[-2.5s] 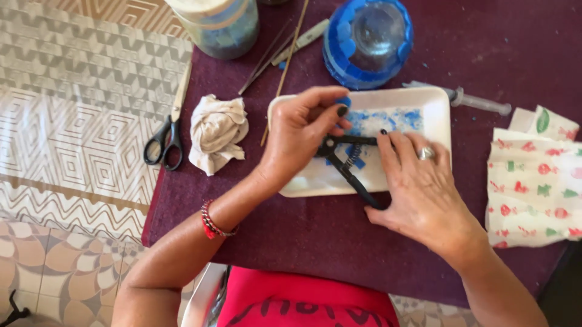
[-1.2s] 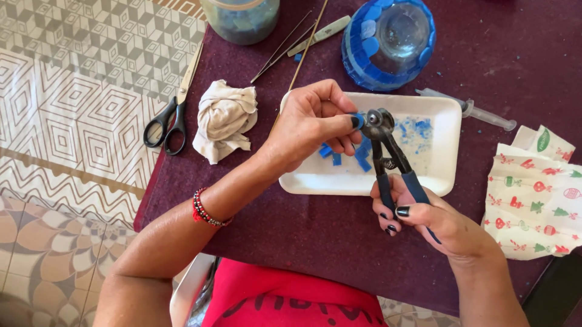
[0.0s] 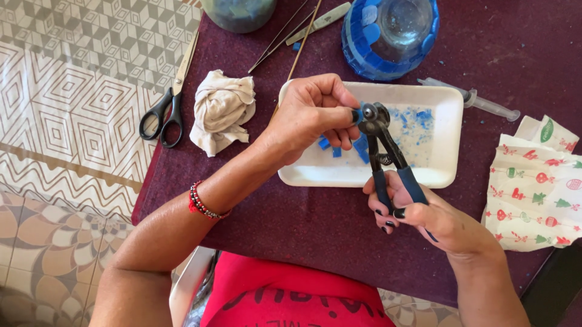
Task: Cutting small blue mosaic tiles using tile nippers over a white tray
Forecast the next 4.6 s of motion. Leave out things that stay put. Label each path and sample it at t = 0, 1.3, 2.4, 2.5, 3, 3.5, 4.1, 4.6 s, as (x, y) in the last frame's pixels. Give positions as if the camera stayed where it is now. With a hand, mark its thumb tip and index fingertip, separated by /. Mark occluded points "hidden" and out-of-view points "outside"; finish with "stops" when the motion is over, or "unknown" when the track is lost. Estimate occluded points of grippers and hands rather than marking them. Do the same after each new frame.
right hand: (405, 209)/(364, 194) (392, 212)/(374, 201) (393, 211)/(370, 201) (392, 212)/(370, 202) (389, 220)/(369, 203) (403, 218)/(360, 200) (392, 214)/(367, 202) (393, 226)/(368, 203)

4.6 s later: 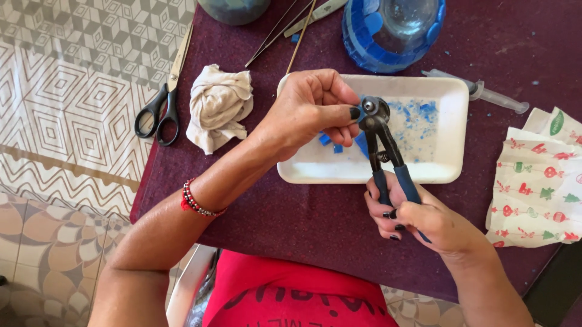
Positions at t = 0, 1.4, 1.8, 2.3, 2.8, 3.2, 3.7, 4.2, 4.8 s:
right hand: (395, 224)/(369, 200) (395, 214)/(363, 198) (395, 214)/(370, 196) (394, 216)/(367, 197) (390, 209)/(372, 198) (395, 215)/(357, 193) (393, 213)/(358, 196) (389, 218)/(363, 198) (385, 211)/(365, 199)

